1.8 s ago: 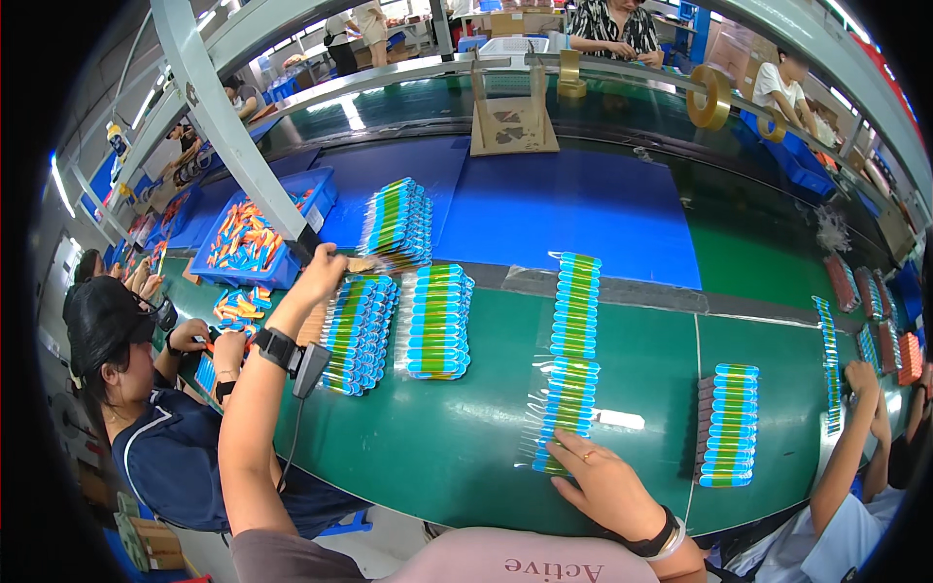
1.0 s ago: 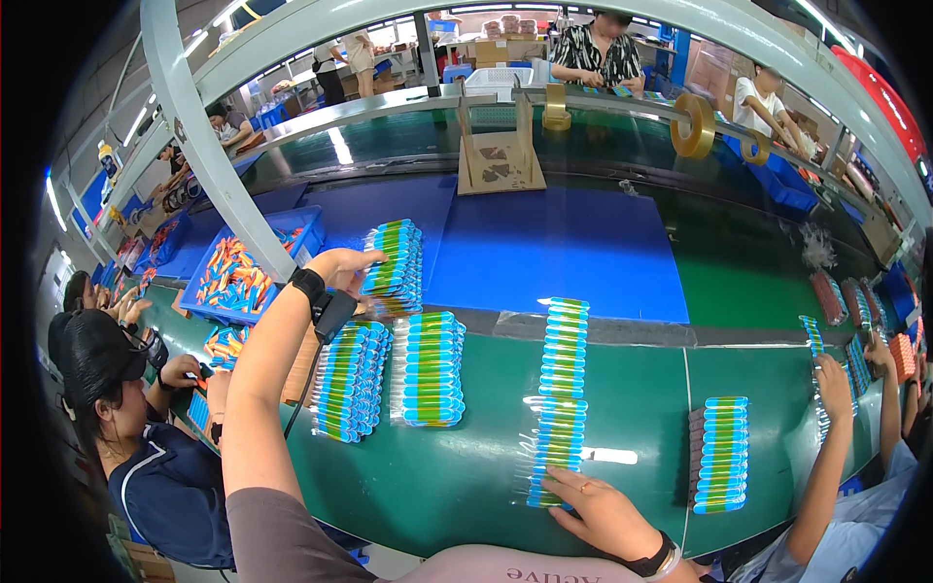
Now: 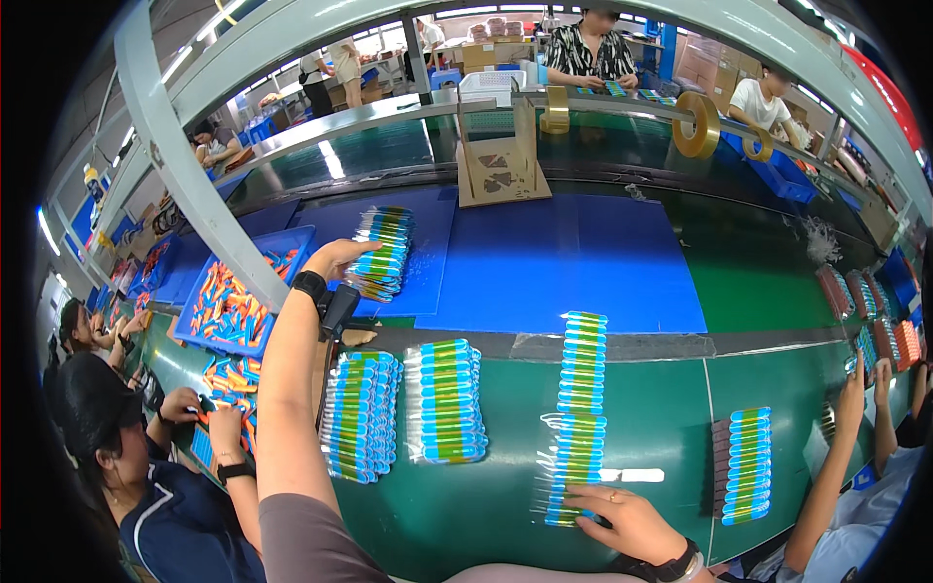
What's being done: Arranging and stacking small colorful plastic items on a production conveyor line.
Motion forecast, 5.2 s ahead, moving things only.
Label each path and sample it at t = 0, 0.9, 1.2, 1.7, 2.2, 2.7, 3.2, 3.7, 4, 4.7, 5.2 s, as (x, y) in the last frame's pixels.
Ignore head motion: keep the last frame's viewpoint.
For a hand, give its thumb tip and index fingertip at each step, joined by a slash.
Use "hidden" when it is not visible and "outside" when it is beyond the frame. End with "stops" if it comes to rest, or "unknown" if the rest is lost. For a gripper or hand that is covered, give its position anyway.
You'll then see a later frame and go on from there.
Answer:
stack of blue and green plastic strips: (379, 252) (375, 228) (363, 222) (359, 232) stops
left hand: (382, 244)/(376, 253) (381, 268)/(398, 235) (374, 248)/(372, 218) (345, 433)/(334, 424) (360, 411)/(355, 403) (370, 405)/(364, 402) (373, 403)/(370, 399) (359, 441)/(351, 425) (361, 441)/(346, 428) (363, 441)/(345, 415) (362, 435)/(356, 407)

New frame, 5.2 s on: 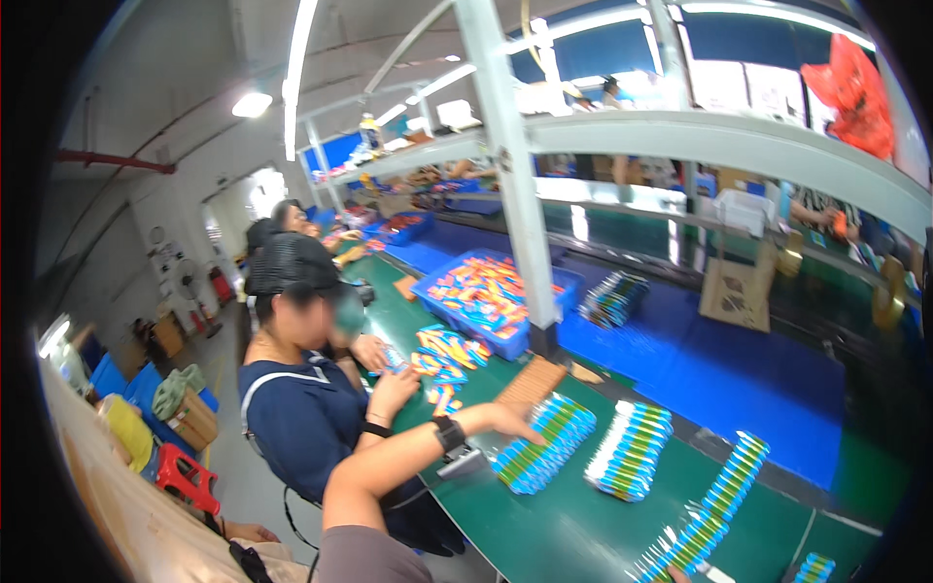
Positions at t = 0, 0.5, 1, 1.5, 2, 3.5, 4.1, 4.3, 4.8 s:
taped strip of blue and green plastic pieces: (685, 549) (685, 549) (685, 549) (676, 565) outside outside stops
taped strip of blue and green plastic pieces: (735, 475) (735, 475) (735, 475) (735, 475) (735, 475) (697, 545) (695, 551) stops
strip of blue and green plastic pieces: (813, 570) (813, 570) (813, 570) (813, 570) outside (748, 471) (728, 480) (728, 481) (748, 460)
left hand: (545, 446)/(548, 426) (582, 453)/(603, 410) outside outside outside/(658, 570) (699, 548)/(715, 528) stops
right hand: outside outside outside outside outside (736, 476)/(744, 464) (717, 493)/(722, 480) (717, 495)/(721, 480) (761, 446)/(756, 434)

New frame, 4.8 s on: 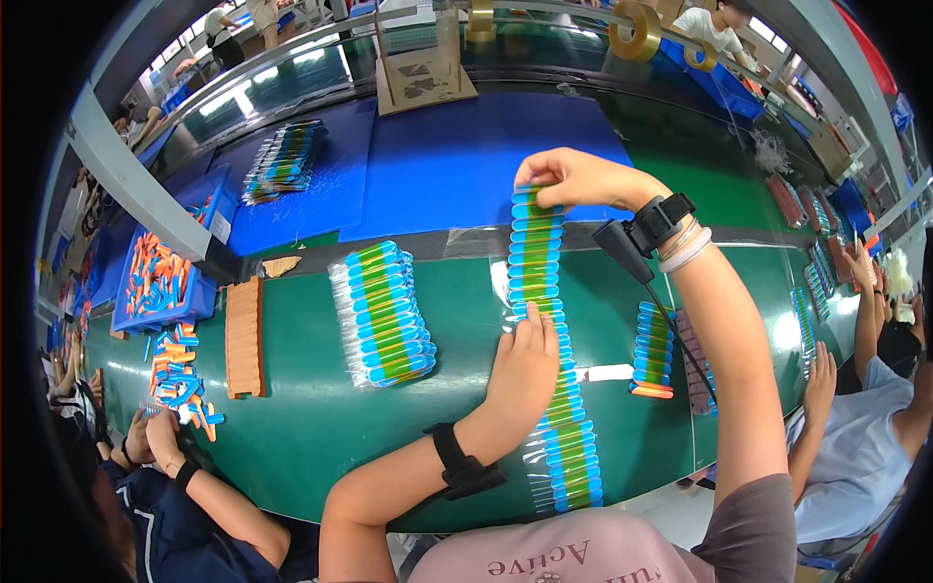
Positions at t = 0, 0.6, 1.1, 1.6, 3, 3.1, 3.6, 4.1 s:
taped strip of blue and green plastic pieces: (569, 466) (569, 466) (569, 466) (553, 471) (560, 476) (552, 475) (494, 459) (369, 404)
taped strip of blue and green plastic pieces: (554, 361) (551, 360) (555, 361) (533, 364) (549, 363) (530, 362) (555, 369) (555, 434)
strip of blue and green plastic pieces: (535, 245) (522, 246) (534, 261) (534, 261) (534, 261) (534, 261) (547, 262) (551, 314)
small knife with white handle: (604, 373) (604, 373) (598, 374) (607, 347) (586, 423) (606, 415) (559, 366) (556, 453)
left hand: (547, 359)/(543, 318) (542, 357)/(546, 317) (519, 415)/(532, 359) (508, 459)/(501, 395) (518, 475)/(527, 388) (504, 473)/(504, 380) (432, 465)/(437, 379) (347, 350)/(364, 336)
right hand: (539, 215)/(524, 204) (523, 194)/(515, 179) (609, 363)/(610, 351) (632, 358)/(632, 350) (609, 437)/(592, 428) (634, 415)/(622, 409) (577, 376)/(581, 369) (582, 456)/(567, 429)

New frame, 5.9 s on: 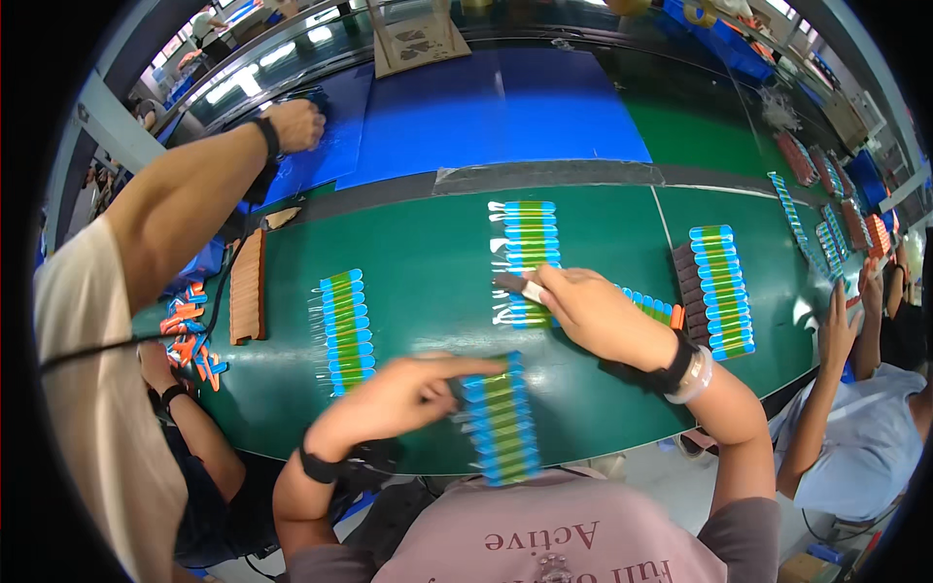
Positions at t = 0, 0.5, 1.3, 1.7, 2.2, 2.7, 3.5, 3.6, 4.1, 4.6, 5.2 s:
taped strip of blue and green plastic pieces: (499, 418) (349, 328) (348, 333) (345, 342) (331, 333) stops
strip of blue and green plastic pieces: (532, 262) (535, 284) (532, 285) (532, 285) (523, 307) (506, 347) (518, 365) (516, 368) (520, 378) stops
blue and green strip with orange end: (650, 308) (650, 308) (650, 308) (650, 308) (650, 308) (650, 308) (568, 285) (552, 260) (502, 280) stops
small knife with white handle: (525, 289) (529, 322) (529, 320) (528, 321) (516, 351) (577, 301) (567, 210) stops
left hand: (444, 409)/(498, 363) (303, 318)/(317, 296) (307, 317)/(322, 302) (310, 324)/(329, 312) (295, 315)/(327, 309) (477, 368)/(494, 345) (483, 387)/(509, 352) (484, 386)/(509, 348) (508, 407)/(515, 338) stops
right hand: (541, 296)/(536, 280) (552, 325)/(542, 304) (550, 322)/(541, 304) (552, 324)/(538, 304) (548, 356)/(525, 324) (589, 316)/(595, 309) (588, 290)/(585, 261) (556, 259)/(561, 231) (513, 295)/(513, 287) (509, 305)/(510, 276) (514, 298)/(510, 282)

